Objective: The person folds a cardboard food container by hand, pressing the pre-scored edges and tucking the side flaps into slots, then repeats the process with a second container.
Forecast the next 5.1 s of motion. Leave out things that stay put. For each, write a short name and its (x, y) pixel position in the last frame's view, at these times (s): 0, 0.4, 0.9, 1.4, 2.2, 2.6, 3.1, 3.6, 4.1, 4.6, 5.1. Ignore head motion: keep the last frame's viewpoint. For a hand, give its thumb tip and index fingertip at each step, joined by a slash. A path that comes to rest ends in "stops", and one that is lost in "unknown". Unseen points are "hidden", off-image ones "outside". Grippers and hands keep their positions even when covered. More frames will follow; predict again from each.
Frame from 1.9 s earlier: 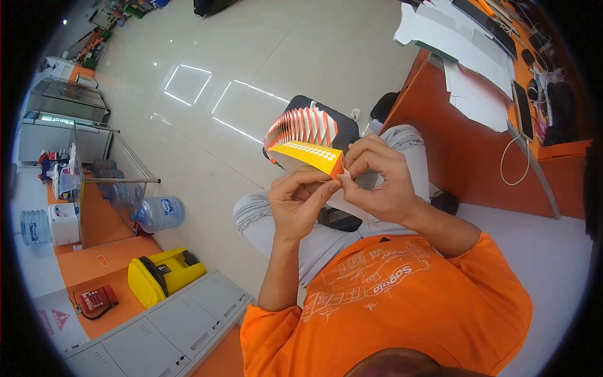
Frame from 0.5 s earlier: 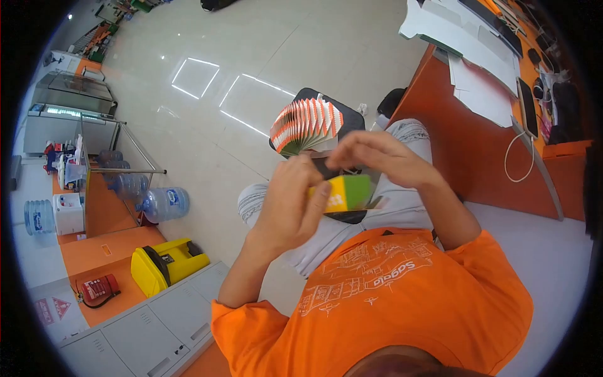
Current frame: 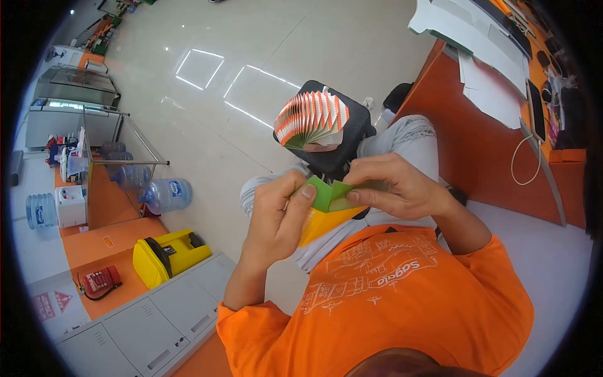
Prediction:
printed cardboard food container: (332, 205) (342, 209) (345, 213) (340, 204) (349, 199) (347, 200) (364, 182) (362, 173) (365, 178) (363, 177) (349, 196)
left hand: (314, 193)/(309, 201) (330, 198)/(330, 199) (332, 210)/(333, 201) (325, 195)/(320, 186) (342, 206)/(343, 199) (330, 200)/(330, 178) (339, 213)/(345, 200) (340, 212)/(342, 203) (338, 211)/(337, 205) (337, 210)/(335, 203) (335, 211)/(330, 207)
right hand: (354, 200)/(347, 192) (360, 211)/(358, 203) (351, 213)/(352, 204) (350, 194)/(352, 192) (353, 205)/(356, 200) (363, 200)/(361, 192) (368, 211)/(362, 200) (361, 217)/(355, 206) (359, 218)/(351, 207) (359, 215)/(353, 205) (361, 218)/(361, 207)

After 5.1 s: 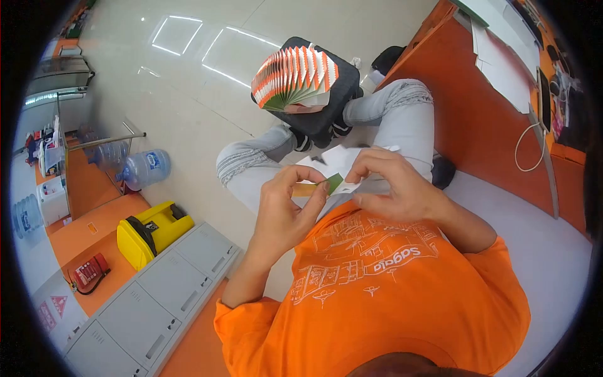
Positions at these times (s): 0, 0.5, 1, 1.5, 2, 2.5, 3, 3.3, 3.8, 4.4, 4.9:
printed cardboard food container: (341, 170) (341, 205) (333, 191) (334, 184) (335, 183) (336, 184) (339, 181) (333, 192) (341, 195) stops
left hand: (325, 188)/(319, 183) (330, 239)/(329, 237) (327, 225)/(326, 222) (325, 222)/(325, 220) (326, 225)/(328, 224) (327, 232)/(328, 231) (329, 234)/(329, 234) (326, 224)/(324, 221) (336, 231)/(337, 221) (341, 237)/(344, 229) (341, 237)/(341, 232)
right hand: (355, 197)/(355, 184) (352, 251)/(358, 245) (343, 225)/(345, 219) (338, 223)/(338, 217) (340, 227)/(340, 221) (338, 231)/(342, 226) (340, 234)/(342, 228) (360, 224)/(357, 215) (357, 231)/(351, 221) (358, 237)/(354, 231) (357, 232)/(352, 228)

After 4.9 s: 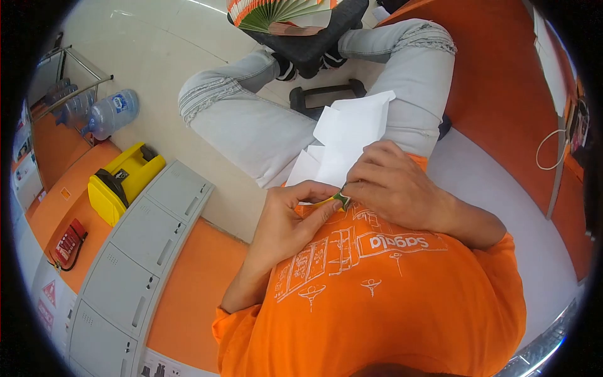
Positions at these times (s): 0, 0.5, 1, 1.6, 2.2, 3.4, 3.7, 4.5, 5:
printed cardboard food container: (343, 149) (337, 155) (302, 148) (281, 139) (295, 168) (276, 169) (275, 175) (261, 176) (340, 62)
left hand: (337, 204)/(337, 196) (338, 213)/(338, 205) (323, 203)/(320, 195) (300, 96)/(299, 120) (321, 159)/(316, 148) (311, 166)/(315, 150) (311, 170)/(315, 153) (309, 166)/(310, 148) (310, 160)/(317, 120)
right hand: (359, 201)/(354, 194) (360, 205)/(351, 199) (347, 184)/(353, 170) (344, 168)/(350, 166) (346, 143)/(345, 144) (348, 156)/(349, 159) (351, 166)/(349, 162) (334, 150)/(336, 136) (351, 83)/(349, 70)

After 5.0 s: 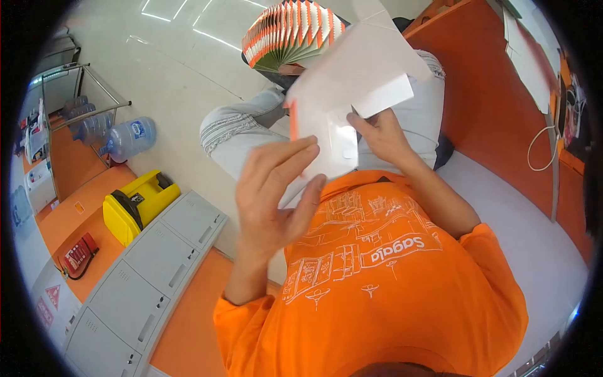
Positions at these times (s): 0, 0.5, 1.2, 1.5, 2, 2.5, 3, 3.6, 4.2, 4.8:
printed cardboard food container: (339, 99) (345, 166) (331, 189) (329, 191) (332, 189) (336, 191) (330, 191) (319, 187) (311, 147) (233, 133)
left hand: (314, 178)/(317, 146) (346, 223)/(334, 196) (317, 210)/(314, 204) (324, 212)/(318, 209) (354, 187)/(351, 191) (358, 184)/(360, 186) (353, 181)/(354, 182) (349, 188)/(352, 179) (338, 165)/(334, 145) (228, 157)/(226, 149)
right hand: (349, 116)/(347, 105) (345, 190)/(332, 185) (371, 203)/(363, 201) (382, 198)/(372, 203) (371, 176)/(366, 161) (371, 179)/(373, 171) (366, 181)/(369, 179) (357, 192)/(370, 184) (348, 136)/(354, 128) (327, 138)/(322, 116)

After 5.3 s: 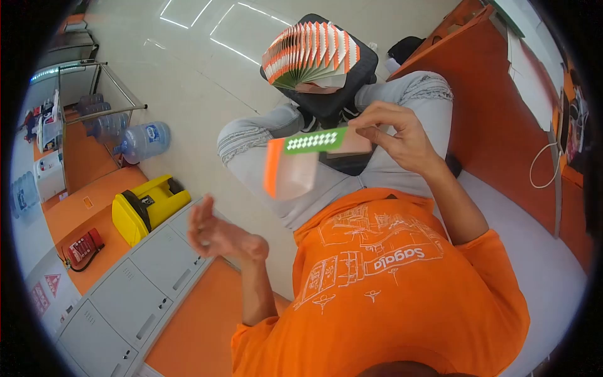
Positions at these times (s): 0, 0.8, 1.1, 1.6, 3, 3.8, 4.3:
printed cardboard food container: (311, 158) (335, 192) (338, 176) (369, 170) (381, 168) (373, 159) (396, 153)
left hand: (270, 232)/(192, 218) (307, 169)/(304, 166) (327, 169)/(322, 164) (346, 172)/(344, 163) (362, 172)/(352, 168) (360, 186)/(361, 168) (353, 182)/(350, 164)
right hand: (363, 133)/(354, 125) (364, 166)/(348, 152) (357, 150)/(352, 130) (368, 159)/(369, 139) (377, 180)/(391, 155) (376, 172)/(397, 141) (376, 174)/(387, 142)

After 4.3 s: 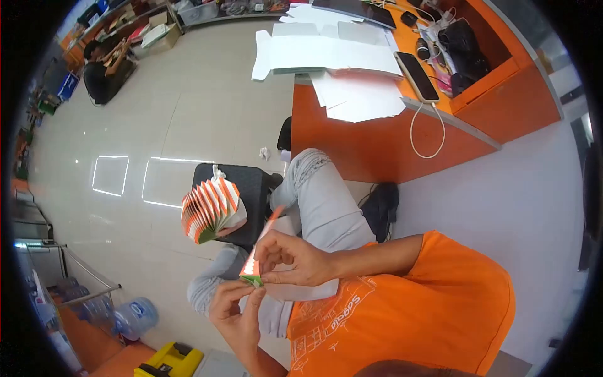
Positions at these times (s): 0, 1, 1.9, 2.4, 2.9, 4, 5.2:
printed cardboard food container: (273, 259) (266, 258) (273, 285) (253, 284) (233, 284) (243, 288) (234, 287)
left hand: (262, 292)/(250, 284) (253, 275)/(246, 267) (250, 266)/(243, 258) (216, 269)/(211, 267) (190, 285)/(181, 287) (236, 275)/(232, 278) (243, 281)/(238, 276)
right hand: (267, 281)/(259, 259) (262, 269)/(258, 246) (250, 254)/(247, 248) (265, 248)/(257, 238) (255, 257)/(250, 251) (248, 262)/(242, 257) (246, 276)/(247, 274)

